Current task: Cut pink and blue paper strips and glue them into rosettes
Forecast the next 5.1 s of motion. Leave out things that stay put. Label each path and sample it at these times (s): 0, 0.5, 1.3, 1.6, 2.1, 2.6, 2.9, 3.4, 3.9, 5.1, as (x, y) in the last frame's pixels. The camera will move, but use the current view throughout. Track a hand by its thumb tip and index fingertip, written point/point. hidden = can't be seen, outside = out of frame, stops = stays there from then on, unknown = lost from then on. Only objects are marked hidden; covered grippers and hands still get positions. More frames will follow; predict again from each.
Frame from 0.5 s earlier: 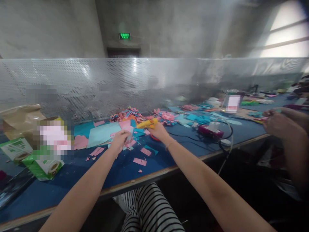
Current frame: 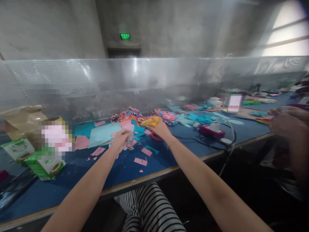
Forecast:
yellow glue gun: (151, 122) (157, 124) (170, 129) stops
pink and blue paper rosette: hidden hidden (124, 142) (125, 141) (124, 133) (128, 131) (128, 129) (129, 128) (128, 126) (125, 124)
small pink and blue paper strip: (132, 131) (130, 131) (137, 126) (138, 127) (136, 127) (137, 125) (138, 124) (140, 123) (143, 120) (134, 133)
left hand: (133, 132)/(131, 133) (132, 131)/(128, 130) (118, 136)/(113, 133) (120, 143)/(117, 138) (121, 130)/(118, 124) (126, 130)/(122, 126) (127, 133)/(122, 129) (126, 133)/(126, 129) (125, 131)/(124, 127) (127, 127)/(121, 128)

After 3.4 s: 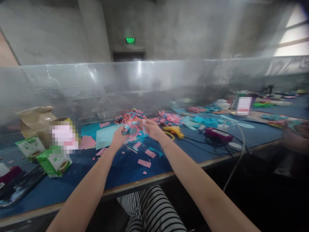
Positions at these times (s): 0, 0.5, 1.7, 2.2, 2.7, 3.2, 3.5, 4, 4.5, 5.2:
pink and blue paper rosette: (133, 129) (132, 127) (129, 125) (130, 125) (130, 124) (125, 131) (126, 130) (126, 130) (128, 128) (129, 125)
small pink and blue paper strip: (144, 124) (147, 122) (138, 135) (140, 135) hidden hidden hidden hidden hidden hidden
left hand: (129, 134)/(130, 131) (129, 132)/(128, 128) (131, 128)/(125, 129) (130, 129)/(125, 128) (131, 130)/(127, 125) (124, 130)/(123, 127) (123, 130)/(123, 126) (125, 128)/(125, 125) unknown
right hand: (143, 124)/(144, 124) (146, 121)/(148, 122) (139, 135)/(137, 130) (139, 134)/(139, 130) (135, 131)/(135, 129) (137, 131)/(131, 131) (138, 131)/(130, 130) (139, 132)/(131, 131) (137, 132)/(132, 126) (138, 129)/(139, 124)

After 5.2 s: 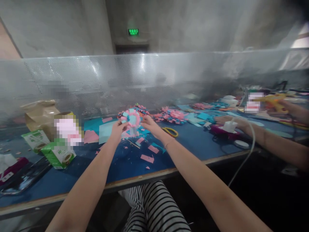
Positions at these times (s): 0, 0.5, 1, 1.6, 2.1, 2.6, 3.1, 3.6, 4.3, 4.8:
pink and blue paper rosette: (131, 120) (132, 127) (137, 125) (138, 122) (139, 123) (139, 131) (137, 132) (137, 133) (137, 135) (135, 136)
light blue paper sheet: (107, 131) (107, 131) (107, 131) (107, 131) (107, 131) (107, 131) (114, 127) (111, 104) (119, 115) (126, 123)
left hand: (128, 123)/(125, 124) (133, 126)/(130, 125) (134, 124)/(130, 124) (140, 131)/(135, 125) (141, 132)/(137, 125) (110, 119)/(110, 115) (124, 136)/(121, 133) (105, 120)/(106, 115) unknown
right hand: (141, 124)/(142, 119) (140, 127)/(141, 125) (141, 124)/(144, 122) (141, 124)/(144, 121) (140, 127)/(143, 122) (144, 127)/(145, 120) (142, 133)/(143, 128) unknown

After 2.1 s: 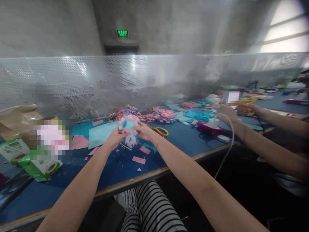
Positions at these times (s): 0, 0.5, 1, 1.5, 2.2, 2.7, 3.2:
pink and blue paper rosette: (129, 125) (131, 133) (129, 134) (129, 135) (129, 137) stops
light blue paper sheet: (100, 135) (100, 135) (104, 131) (97, 108) (106, 118) (113, 127) (113, 127)
left hand: (131, 134)/(128, 127) (99, 123)/(100, 119) (116, 139)/(113, 137) (94, 124)/(95, 118) unknown
right hand: (131, 129)/(134, 124) (135, 129)/(136, 121) (134, 134)/(135, 130) unknown

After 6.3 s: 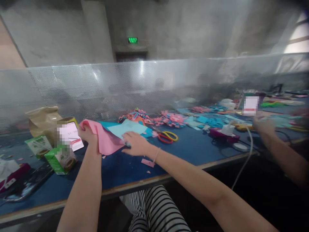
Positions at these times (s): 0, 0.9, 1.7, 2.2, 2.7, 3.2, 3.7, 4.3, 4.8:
red and yellow scissors: (166, 136) (166, 136) (166, 136) (166, 136) (166, 136) (166, 136) (162, 132) (155, 127) (155, 126)
pink paper sheet: (107, 140) (130, 114) (152, 113) (138, 113) (126, 113) (125, 114) (122, 114) (121, 113) (125, 114)
pink paper sheet: hidden (96, 92) (100, 122) (102, 136) stops
right hand: (123, 151)/(122, 137) (143, 116)/(143, 113) (155, 119)/(158, 116) (147, 117)/(150, 114) (163, 119)/(161, 117) (161, 138)/(163, 133) unknown

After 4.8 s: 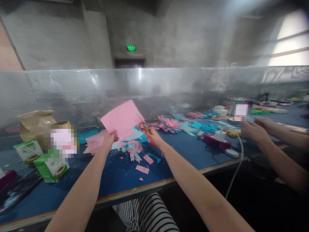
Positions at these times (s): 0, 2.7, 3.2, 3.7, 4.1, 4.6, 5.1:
red and yellow scissors: (148, 133) hidden (163, 130) (159, 130) (154, 133) (153, 133) (149, 134)
pink paper sheet: (122, 119) (125, 120) (126, 121) (126, 121) (127, 123) stops
left hand: (118, 131)/(116, 131) (121, 130)/(116, 133) (122, 131)/(118, 132) (122, 132)/(117, 132) stops

